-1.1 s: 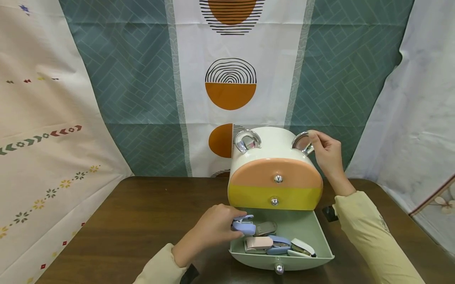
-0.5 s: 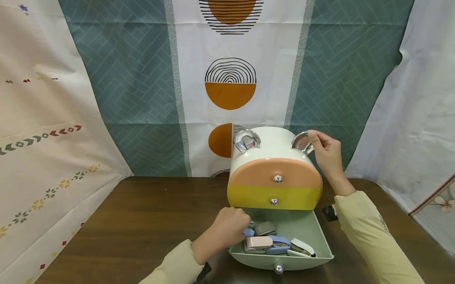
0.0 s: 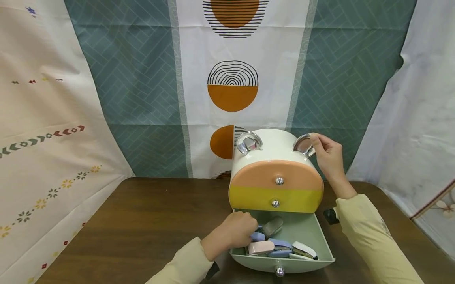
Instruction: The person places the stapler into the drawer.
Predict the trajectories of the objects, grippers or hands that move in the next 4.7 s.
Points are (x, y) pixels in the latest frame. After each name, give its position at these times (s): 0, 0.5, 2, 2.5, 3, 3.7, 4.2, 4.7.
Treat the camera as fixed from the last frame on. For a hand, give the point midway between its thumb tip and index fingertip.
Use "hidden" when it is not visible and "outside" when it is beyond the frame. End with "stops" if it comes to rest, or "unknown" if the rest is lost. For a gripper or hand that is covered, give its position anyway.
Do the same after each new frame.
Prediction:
green drawer with silver knob: (282, 245) (282, 245) (282, 245) (282, 244) (282, 244) (277, 227) (275, 218) (275, 217)
left hand: (245, 236) (247, 237) (276, 279) (273, 278) (275, 277) (270, 244) (268, 227) (268, 225)

